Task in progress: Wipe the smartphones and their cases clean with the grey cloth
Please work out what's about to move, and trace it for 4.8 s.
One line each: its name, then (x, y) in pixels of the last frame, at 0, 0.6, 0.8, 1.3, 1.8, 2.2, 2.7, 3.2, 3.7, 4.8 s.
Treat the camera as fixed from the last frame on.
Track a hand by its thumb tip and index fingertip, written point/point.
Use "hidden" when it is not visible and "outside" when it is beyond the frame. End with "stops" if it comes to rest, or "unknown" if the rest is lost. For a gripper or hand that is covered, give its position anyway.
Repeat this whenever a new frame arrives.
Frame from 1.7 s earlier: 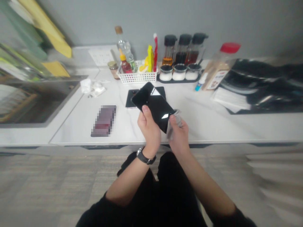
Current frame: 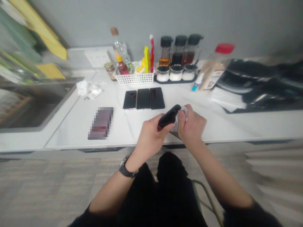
large black smartphone: (169, 118) (171, 117) (175, 114) (176, 100) (173, 101) (178, 104) (176, 96) (176, 99) (172, 94) (170, 98)
grey cloth: (181, 115) (203, 113) (208, 112) (208, 112) (199, 112) (179, 97) (167, 106) (189, 117) stops
left hand: (173, 123)/(169, 124) (167, 110)/(163, 104) (173, 106)/(168, 100) (181, 116)/(175, 100) (179, 114)/(174, 100) (180, 118)/(177, 100) (177, 116)/(172, 97) (179, 116)/(171, 96) (174, 108)/(164, 95) (174, 109)/(168, 97)
right hand: (182, 110)/(179, 112) (195, 111)/(190, 106) (181, 113)/(177, 107) (177, 98)/(179, 100) (195, 110)/(195, 108) (184, 99)/(179, 96) (172, 113)/(166, 101) (195, 106)/(194, 99) (174, 92)/(175, 91) (176, 95)/(175, 96)

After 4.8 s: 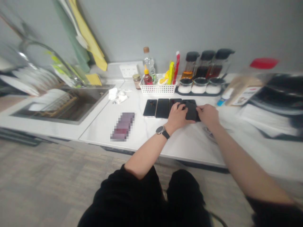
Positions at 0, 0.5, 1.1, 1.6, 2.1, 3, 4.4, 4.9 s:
left hand: (194, 122)/(188, 109) (126, 136)/(131, 132) (110, 132)/(118, 131) (109, 132)/(118, 131) (109, 132)/(117, 130) (108, 133)/(118, 130) stops
right hand: (198, 108)/(196, 109) (202, 102)/(199, 104) (204, 102)/(200, 104) (205, 102)/(201, 103) (202, 102)/(203, 108) (206, 101)/(201, 107) (205, 101)/(201, 107) (205, 102)/(202, 105)

